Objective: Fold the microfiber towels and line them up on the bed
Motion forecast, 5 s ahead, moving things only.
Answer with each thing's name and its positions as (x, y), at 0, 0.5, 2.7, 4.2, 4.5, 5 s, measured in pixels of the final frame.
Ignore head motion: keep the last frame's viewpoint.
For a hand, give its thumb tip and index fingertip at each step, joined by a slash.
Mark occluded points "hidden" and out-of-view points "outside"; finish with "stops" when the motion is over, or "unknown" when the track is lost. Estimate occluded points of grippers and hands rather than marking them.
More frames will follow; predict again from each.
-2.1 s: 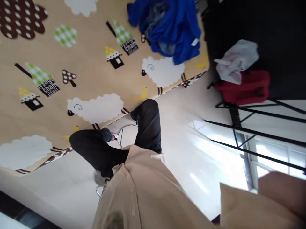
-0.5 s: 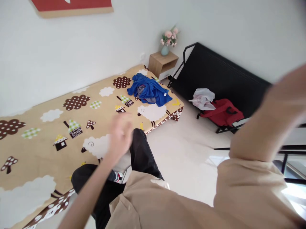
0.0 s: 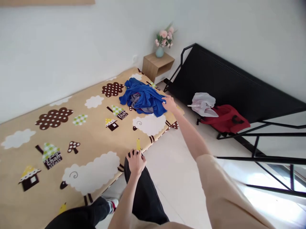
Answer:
blue microfiber towel: (154, 100) (149, 97) hidden outside outside outside
right hand: (164, 102)/(162, 98) (154, 102)/(153, 99) unknown

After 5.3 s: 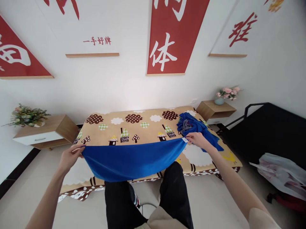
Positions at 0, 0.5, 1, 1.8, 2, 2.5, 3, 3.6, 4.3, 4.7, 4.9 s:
blue microfiber towel: (134, 160) (135, 126) (136, 140) (141, 139) stops
left hand: (87, 146)/(85, 145) (97, 131)/(97, 130) (107, 154)/(107, 155) (111, 164)/(113, 157) (116, 165)/(117, 156) (116, 165)/(117, 156) (115, 166)/(116, 157) (117, 157)/(118, 155) (125, 150)/(126, 145) (121, 149)/(119, 144) (141, 148)/(142, 144)
right hand: (186, 137)/(186, 140) (173, 125)/(171, 125) (167, 149)/(165, 149) (165, 152)/(165, 149) (145, 149)/(145, 144) (154, 147)/(155, 143) (147, 157)/(149, 152) stops

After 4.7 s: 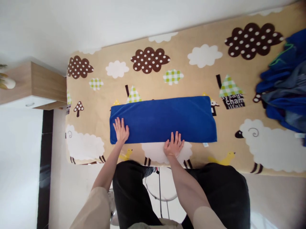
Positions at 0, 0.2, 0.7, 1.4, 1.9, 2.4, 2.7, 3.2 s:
left hand: (127, 125)/(123, 117) (160, 128)/(162, 119) (144, 117)/(145, 109) (152, 137)/(153, 128) stops
right hand: (169, 141)/(172, 132) (169, 141)/(173, 132) (169, 141)/(173, 132) (169, 140)/(172, 131) (170, 127)/(170, 120) (199, 98)/(202, 90) (174, 118)/(173, 110) (154, 102)/(153, 98)

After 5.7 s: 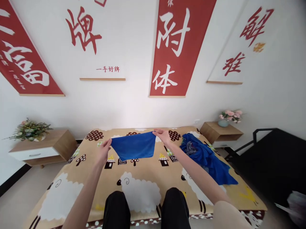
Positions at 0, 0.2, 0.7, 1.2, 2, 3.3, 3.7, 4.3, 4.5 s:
blue microfiber towel: (134, 146) (135, 151) (138, 169) (140, 185) (140, 163) (139, 175) (139, 183) (140, 187) (140, 186)
right hand: (153, 133)/(154, 130) (158, 135)/(158, 132) (165, 159)/(164, 156) (159, 165)/(161, 165) (154, 171)/(156, 173) (156, 194)/(157, 192) (160, 204)/(159, 200) (159, 194)/(159, 190) (152, 181)/(152, 175)

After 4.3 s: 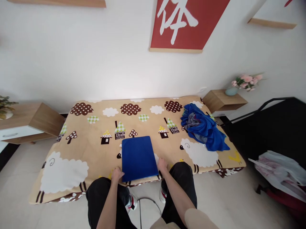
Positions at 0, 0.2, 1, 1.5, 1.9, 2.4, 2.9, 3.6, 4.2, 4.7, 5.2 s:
left hand: (123, 174)/(119, 170) (124, 156)/(121, 152) (128, 146)/(125, 141) (127, 144)/(124, 139) (124, 144)/(123, 140) (123, 144)/(124, 140) (138, 146)/(136, 140) (135, 164)/(136, 157) (125, 178)/(125, 178) unknown
right hand: (158, 164)/(158, 161) (151, 155)/(151, 148) (146, 142)/(147, 137) (151, 139)/(150, 135) (152, 140)/(150, 135) (152, 139)/(150, 135) (143, 145)/(143, 140) (146, 163)/(144, 156) (156, 171)/(157, 173) (156, 170)/(156, 170) unknown

